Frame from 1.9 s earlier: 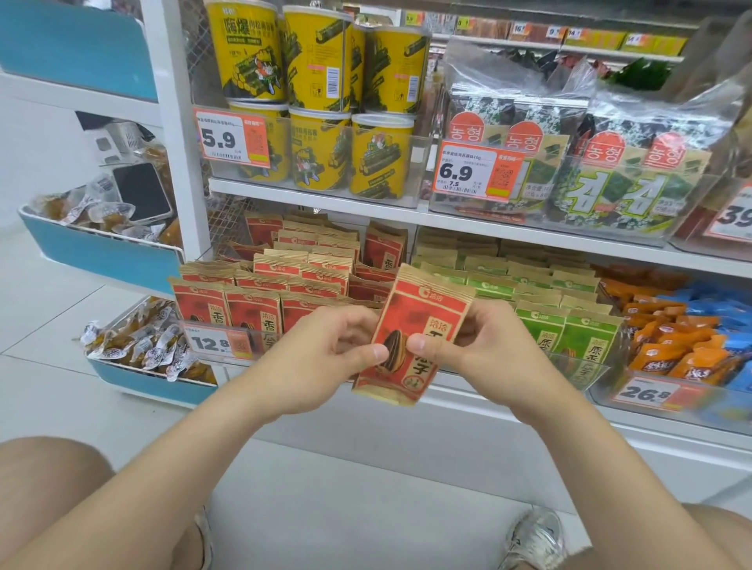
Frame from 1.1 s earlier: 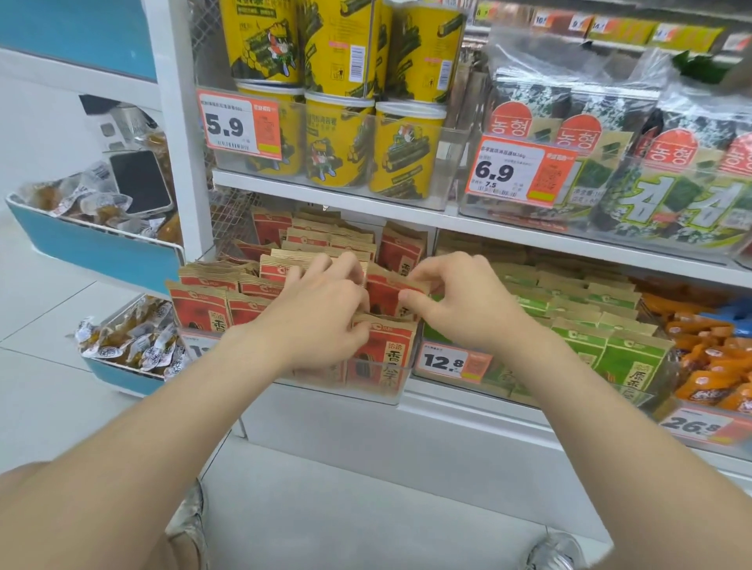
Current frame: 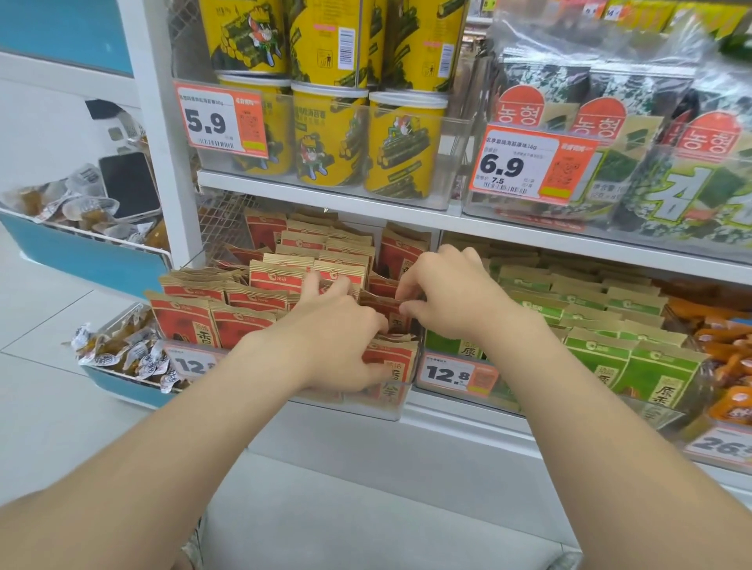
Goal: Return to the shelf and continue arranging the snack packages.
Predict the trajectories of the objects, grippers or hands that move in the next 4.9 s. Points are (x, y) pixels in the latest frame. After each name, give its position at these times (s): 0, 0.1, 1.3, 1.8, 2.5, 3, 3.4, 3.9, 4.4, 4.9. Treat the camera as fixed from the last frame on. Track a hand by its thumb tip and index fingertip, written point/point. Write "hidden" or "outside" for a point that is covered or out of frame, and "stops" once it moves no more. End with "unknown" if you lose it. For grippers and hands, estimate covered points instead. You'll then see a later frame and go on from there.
red sunflower seed packet: (399, 254) (397, 255) (444, 313) (416, 401) (418, 414) (451, 309) (459, 311) (446, 295) (459, 352) (474, 400)
left hand: (398, 367)/(377, 346) (385, 367)/(380, 339) (400, 273)/(387, 263) (412, 311)/(413, 327) (404, 325)/(418, 356) (416, 313)/(431, 288) (429, 356)/(442, 291) (407, 343)/(428, 291) (429, 344)/(419, 353) (441, 356)/(426, 333)
right hand: (400, 297)/(398, 294) (407, 279)/(401, 284) (502, 244)/(491, 217) (427, 316)/(420, 328) (431, 331)/(420, 352) (439, 309)/(460, 334) (461, 310)/(438, 352) (451, 318)/(432, 341) (409, 397)/(469, 279) (500, 307)/(474, 335)

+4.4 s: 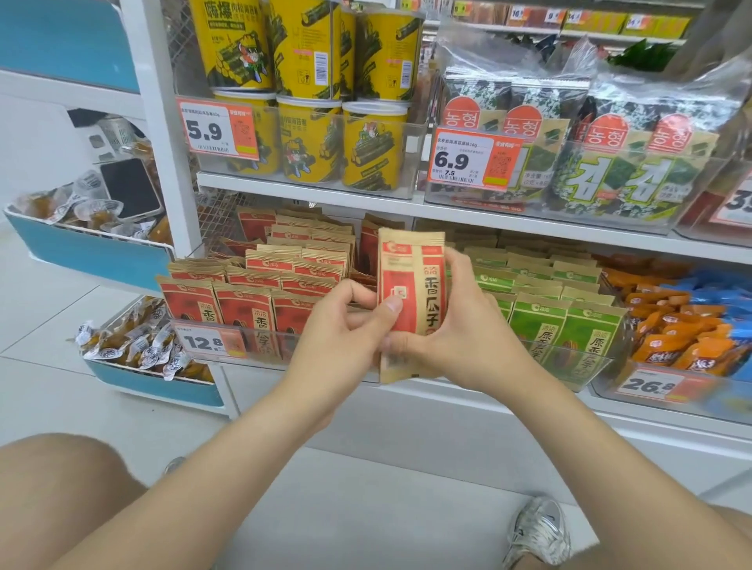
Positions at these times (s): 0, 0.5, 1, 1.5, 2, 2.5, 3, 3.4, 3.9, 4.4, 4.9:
red sunflower seed packet: (412, 300) (426, 336) (409, 347) (402, 354) (395, 317) (402, 324) (402, 324) (396, 312) (408, 330) (363, 270) (377, 266)
left hand: (394, 301)/(388, 310) (404, 310)/(392, 294) (409, 313)/(392, 317) (408, 322)/(385, 327) (389, 281)/(379, 290) (404, 311)/(388, 304) (390, 313)/(389, 322) (400, 298)/(389, 287) (398, 298)/(396, 317) (345, 253)/(359, 273) (372, 284)/(371, 273)
right hand: (380, 342)/(426, 252) (449, 271)/(433, 297) (442, 278)/(424, 315) (408, 299)/(429, 331) (398, 287)/(394, 306) (414, 283)/(412, 328) (417, 282)/(416, 330) (411, 283)/(393, 284) (414, 288)/(403, 292) (380, 324)/(387, 291) (389, 300)/(391, 312)

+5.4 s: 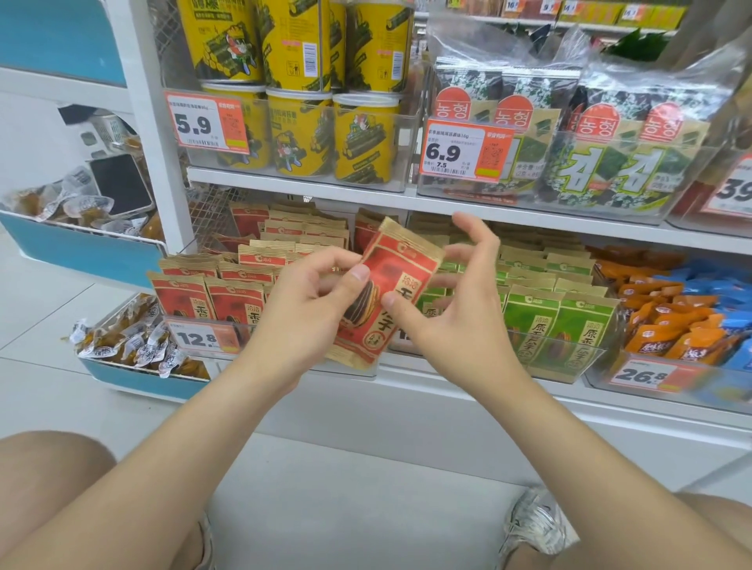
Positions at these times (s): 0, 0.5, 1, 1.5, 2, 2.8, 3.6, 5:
red sunflower seed packet: (383, 291) (430, 245) (372, 259) (356, 282) (353, 284) (358, 295) (358, 295) hidden
left hand: (360, 270)/(371, 275) (295, 258)/(324, 247) (339, 309)/(347, 295) (338, 307)/(344, 298) (342, 306)/(345, 297) (336, 306)/(345, 295) (346, 297)/(343, 275) (365, 322)/(349, 301)
right hand: (386, 297)/(443, 225) (465, 212)/(465, 236) (366, 239)/(370, 231) (359, 271)/(352, 274) (364, 273)/(358, 276) (383, 314)/(364, 282) (378, 270)/(369, 282) (381, 262)/(380, 256)

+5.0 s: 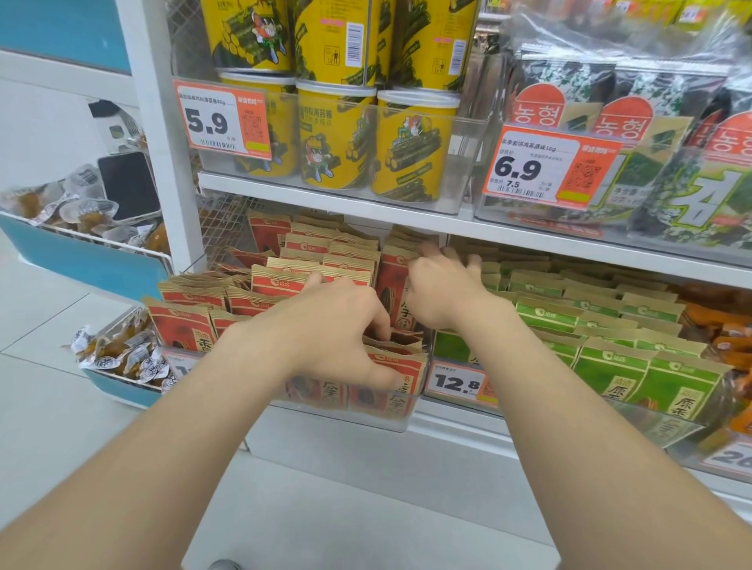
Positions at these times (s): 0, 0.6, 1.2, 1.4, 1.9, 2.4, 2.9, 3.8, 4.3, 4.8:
red sunflower seed packet: hidden (404, 262) (400, 274) (411, 271) (481, 251) (432, 318) (428, 362) (398, 336) (417, 336) (424, 274)
left hand: (403, 376)/(381, 342) (421, 376)/(395, 301) (419, 386)/(393, 313) (414, 393)/(389, 330) (390, 275)/(390, 285) (404, 250)/(407, 245) (434, 259)/(440, 288) (381, 245)/(345, 234) (381, 272)/(407, 276) (380, 259)/(417, 302)
right hand: (419, 293)/(418, 283) (413, 273)/(425, 292) (436, 271)/(413, 267) (453, 254)/(438, 254) (542, 206)/(511, 188) (471, 248)/(456, 244) (444, 299)/(437, 318) (401, 337)/(395, 287) (465, 301)/(459, 327) (460, 296)/(432, 291)

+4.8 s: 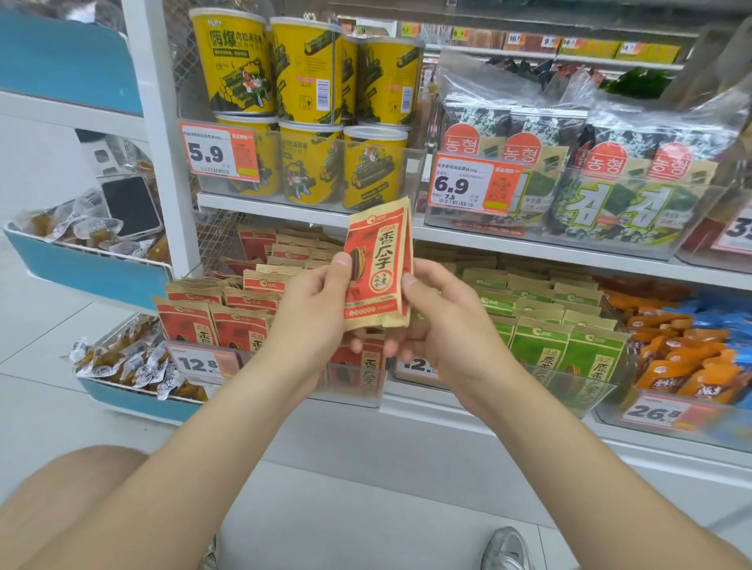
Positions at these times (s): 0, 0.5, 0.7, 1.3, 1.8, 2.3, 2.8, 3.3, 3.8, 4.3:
red sunflower seed packet: (378, 266) (377, 267) (378, 268) (358, 257) (389, 274) (378, 276) (373, 265) (380, 296) (400, 313) (407, 317)
left hand: (344, 255)/(376, 288) (377, 310)/(403, 317) (374, 324)/(376, 336) (321, 250)/(335, 274) (374, 275)/(373, 294) (370, 270)/(371, 289) (361, 265)/(357, 272) (346, 257)/(368, 268) (378, 278)/(385, 275) (388, 284)/(399, 271)
right hand: (404, 280)/(386, 278) (374, 297)/(373, 313) (373, 294)/(381, 325) (380, 316)/(382, 319) (373, 315)/(393, 259) (390, 278)/(379, 252) (388, 300)/(374, 243) (362, 354)/(379, 251) (383, 276)/(400, 274) (416, 265)/(408, 284)

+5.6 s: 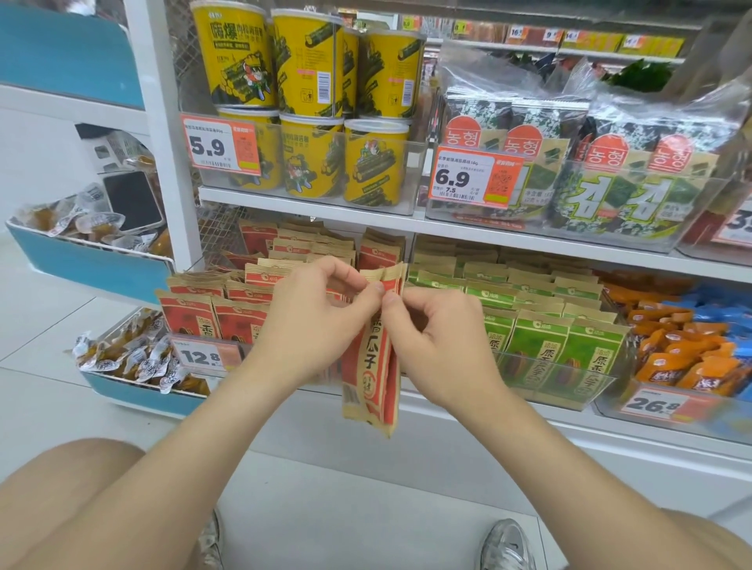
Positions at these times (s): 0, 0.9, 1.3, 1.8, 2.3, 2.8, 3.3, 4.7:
red sunflower seed packet: (374, 347) (390, 299) (399, 305) (411, 296) (367, 324) (356, 347) (366, 305) (367, 282)
left hand: (378, 282)/(367, 287) (384, 296)/(366, 273) (383, 301)/(385, 294) (389, 304)/(383, 292) (358, 261)/(378, 269) (368, 268)/(362, 275) (365, 258)/(382, 292) (340, 293)/(348, 302)
right hand: (391, 293)/(401, 340) (428, 264)/(404, 294) (443, 284)/(412, 296) (452, 260)/(428, 276) (393, 270)/(384, 290) (388, 283)/(377, 236) (400, 276)/(407, 273) (383, 274)/(383, 262)

